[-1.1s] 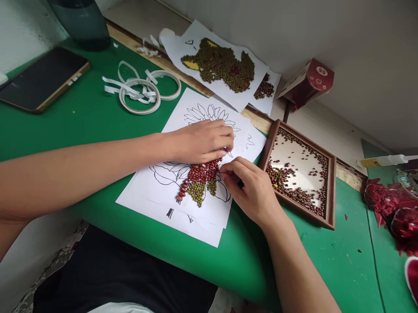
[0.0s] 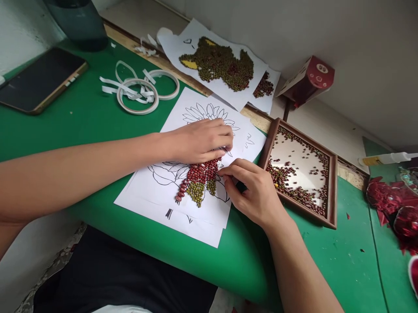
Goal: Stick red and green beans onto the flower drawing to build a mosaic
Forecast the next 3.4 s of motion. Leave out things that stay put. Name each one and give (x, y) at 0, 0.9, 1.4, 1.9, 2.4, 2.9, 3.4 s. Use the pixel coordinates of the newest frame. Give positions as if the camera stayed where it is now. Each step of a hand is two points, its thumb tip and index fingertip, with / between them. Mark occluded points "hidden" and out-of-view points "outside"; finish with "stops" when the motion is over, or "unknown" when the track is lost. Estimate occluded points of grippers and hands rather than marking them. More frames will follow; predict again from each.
small green bean: (217, 175) (218, 180) (217, 182) (216, 183) hidden hidden hidden
left hand: (226, 153)/(229, 153) (225, 153)/(230, 153) (226, 153)/(229, 153) (225, 153)/(229, 152) (225, 153)/(229, 153) (221, 181)/(234, 166) (226, 166)/(235, 164)
right hand: (229, 176)/(218, 177) (230, 181)/(218, 183) (231, 183)/(217, 186) (230, 184)/(216, 187) (243, 174)/(230, 173) (282, 167)/(280, 157) (280, 165)/(289, 153)

